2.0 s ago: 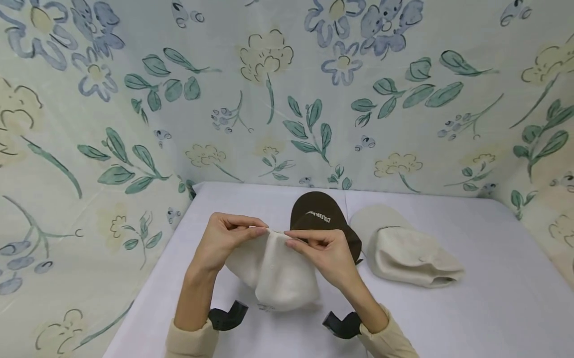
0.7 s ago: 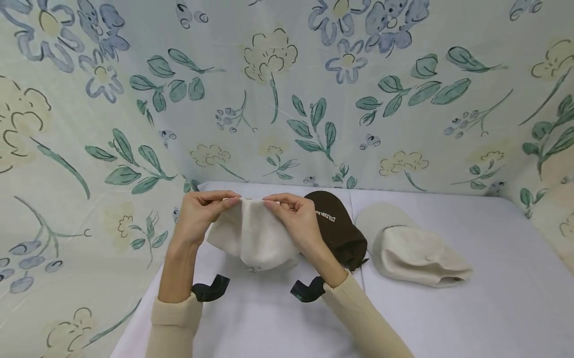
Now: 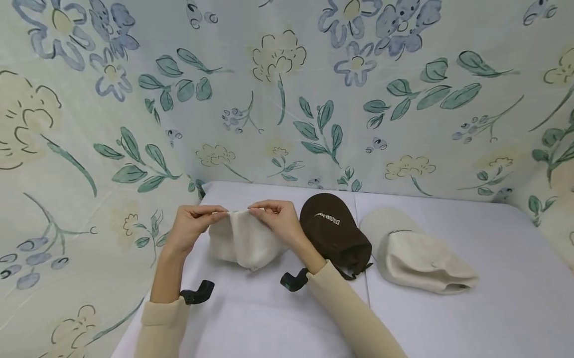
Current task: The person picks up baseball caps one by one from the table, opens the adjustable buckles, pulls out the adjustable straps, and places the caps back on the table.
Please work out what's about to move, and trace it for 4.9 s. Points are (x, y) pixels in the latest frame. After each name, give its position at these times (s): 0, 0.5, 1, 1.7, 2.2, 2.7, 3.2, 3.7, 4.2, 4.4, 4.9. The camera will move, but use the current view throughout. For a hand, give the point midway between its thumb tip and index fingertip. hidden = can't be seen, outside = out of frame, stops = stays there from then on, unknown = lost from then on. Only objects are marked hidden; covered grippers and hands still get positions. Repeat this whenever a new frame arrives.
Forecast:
brown baseball cap: (335, 234) (335, 234) (335, 234) (335, 234) (335, 234) (335, 234) (335, 234) (335, 234) (335, 235) (335, 236) (340, 249)
left hand: (228, 212) (231, 229) (231, 230) (253, 220) (300, 226) (325, 244) (329, 247) (333, 251) (331, 252) (331, 250) (331, 246)
right hand: (253, 209) (256, 228) (258, 228) (305, 218) (345, 230) (349, 247) (346, 251) (346, 253) (345, 254) (346, 252) (348, 248)

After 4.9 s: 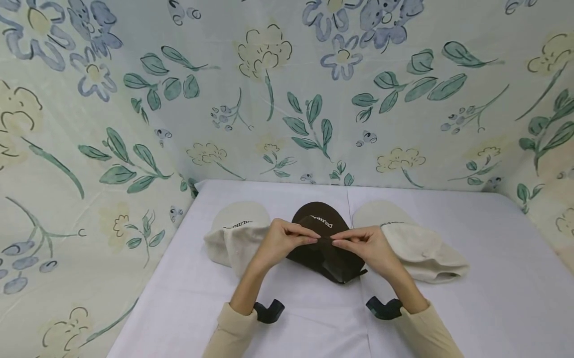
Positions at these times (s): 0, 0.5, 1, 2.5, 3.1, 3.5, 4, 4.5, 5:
brown baseball cap: (326, 244) (328, 261) (328, 265) (308, 251) (304, 245) (303, 247) (308, 250) stops
left hand: (321, 240) (322, 238) (321, 234) (301, 217) (296, 215) (294, 214) (296, 216) (296, 215) (303, 219)
right hand: (339, 242) (343, 241) (344, 237) (333, 249) (328, 250) (331, 250) (338, 247) (338, 237) (337, 226)

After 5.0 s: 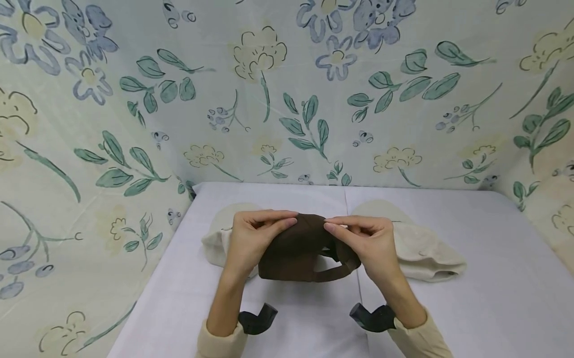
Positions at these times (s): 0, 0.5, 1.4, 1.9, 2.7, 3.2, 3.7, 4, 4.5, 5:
brown baseball cap: (308, 248) (307, 239) (308, 234) (307, 236) (306, 235) (304, 232) (291, 224) (283, 223) stops
left hand: (300, 219) (303, 222) (333, 254) (335, 258) (333, 255) (327, 250) (302, 236) (292, 230) (284, 226) (282, 225)
right hand: (333, 226) (331, 215) (335, 212) (334, 213) (332, 212) (333, 212) (329, 218) (325, 224) stops

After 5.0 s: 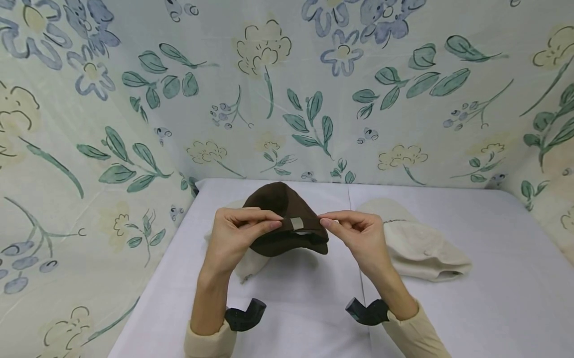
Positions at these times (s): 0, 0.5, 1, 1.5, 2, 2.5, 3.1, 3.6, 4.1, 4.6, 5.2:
left hand: (285, 224) (286, 227) (293, 230) (300, 233) (302, 235) (316, 234) (325, 231) (321, 230) (314, 226) (305, 220) (304, 220)
right hand: (326, 221) (333, 221) (340, 219) (343, 218) (344, 218) (340, 221) (337, 224) (333, 226) (329, 224) (313, 234) (314, 232)

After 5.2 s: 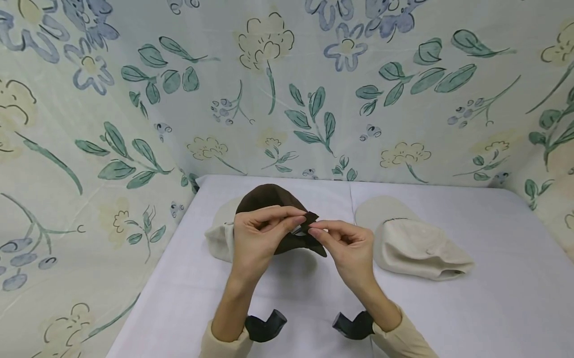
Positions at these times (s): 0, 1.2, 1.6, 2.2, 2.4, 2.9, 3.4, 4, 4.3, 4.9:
left hand: (307, 218) (310, 218) (310, 223) (306, 222) (304, 220) (298, 215) (292, 212) (277, 206) (276, 205) (287, 208)

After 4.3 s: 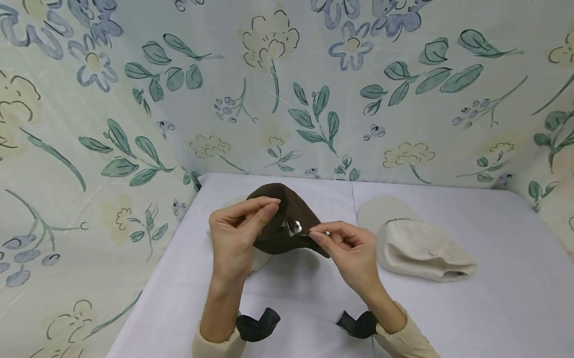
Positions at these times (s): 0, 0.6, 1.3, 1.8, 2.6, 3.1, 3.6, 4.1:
brown baseball cap: (283, 220) (289, 226) (319, 248) (324, 249) (336, 243) stops
left hand: (281, 205) (292, 207) (309, 212) (315, 213) (331, 218) (337, 216) (336, 214) (326, 210)
right hand: (317, 236) (328, 229) (343, 220) (349, 216) (360, 209) (362, 207) (362, 207) (354, 211)

